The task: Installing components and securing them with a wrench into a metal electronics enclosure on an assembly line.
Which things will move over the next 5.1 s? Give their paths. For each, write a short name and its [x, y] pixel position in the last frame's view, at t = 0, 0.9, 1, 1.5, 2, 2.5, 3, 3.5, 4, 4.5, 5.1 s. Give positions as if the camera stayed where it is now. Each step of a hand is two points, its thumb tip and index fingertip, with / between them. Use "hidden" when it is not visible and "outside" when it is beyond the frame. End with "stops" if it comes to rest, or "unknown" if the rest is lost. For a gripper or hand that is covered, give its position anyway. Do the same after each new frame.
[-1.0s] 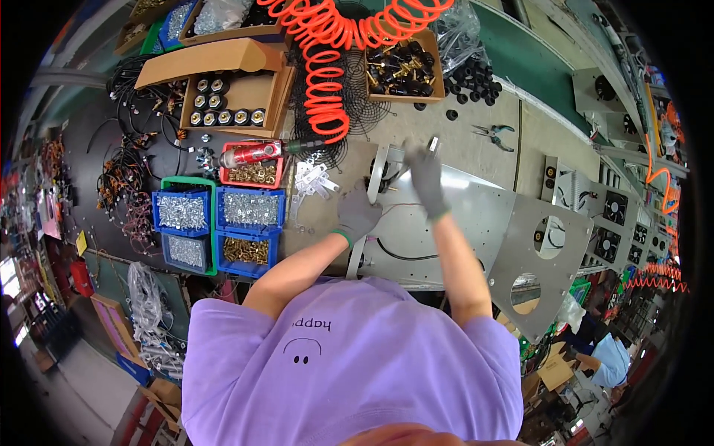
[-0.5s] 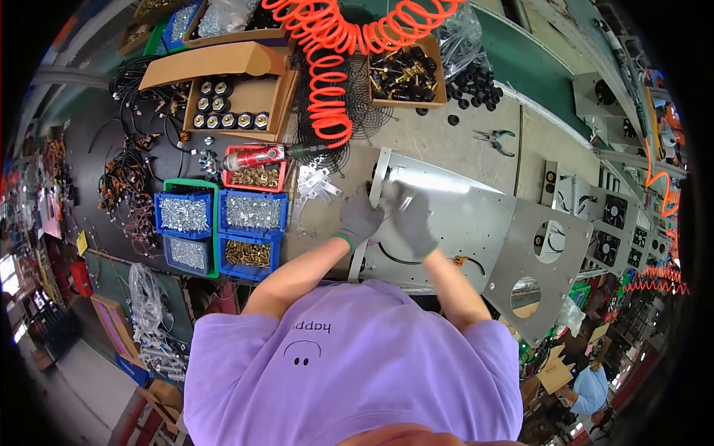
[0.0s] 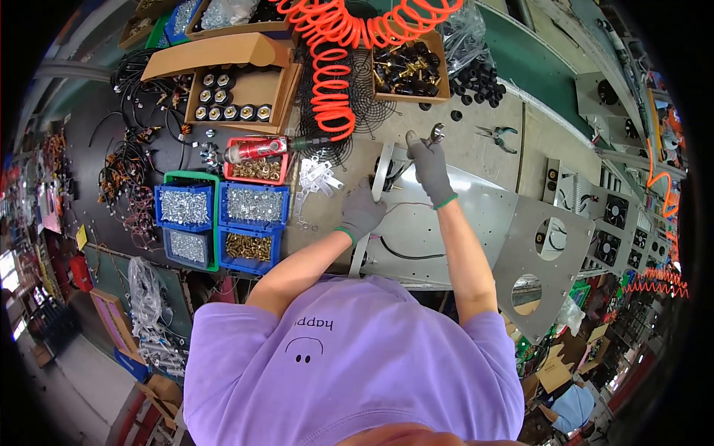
steel wrench: [415, 156] [412, 151] [415, 149] [401, 149] [404, 157] [407, 164] [404, 175] [400, 187] [403, 167] [400, 185] [404, 161]
left hand: [378, 202]/[366, 180] [382, 206]/[368, 183] [384, 207]/[372, 183] [361, 195]/[351, 169] [365, 200]/[357, 184] [376, 201]/[364, 179] stops
right hand: [408, 148]/[404, 149] [428, 100]/[423, 115] [429, 91]/[424, 108] [417, 101]/[405, 114] [400, 124]/[397, 129] [414, 122]/[407, 134] [417, 137]/[409, 155] [398, 159]/[398, 174] [415, 115]/[410, 136] [409, 152]/[405, 165] [414, 108]/[409, 129]

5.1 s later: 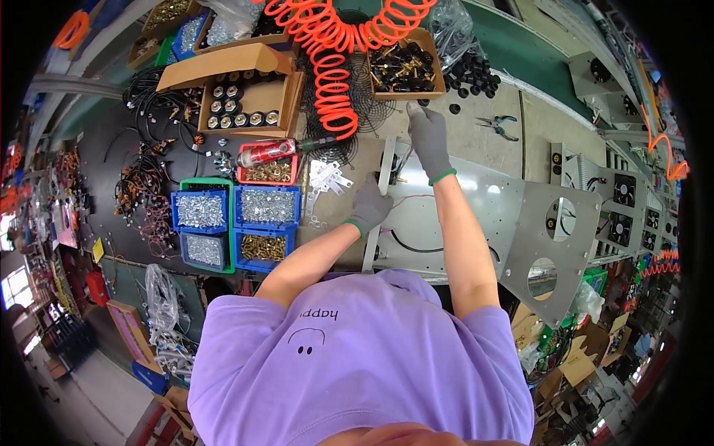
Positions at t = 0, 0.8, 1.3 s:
steel wrench: [408, 153] [426, 80] hidden
left hand: [388, 196]/[372, 178] [325, 175]/[306, 161] [315, 165]/[298, 153]
right hand: [412, 102]/[410, 122] [443, 93]/[447, 90] [451, 216]/[454, 208]

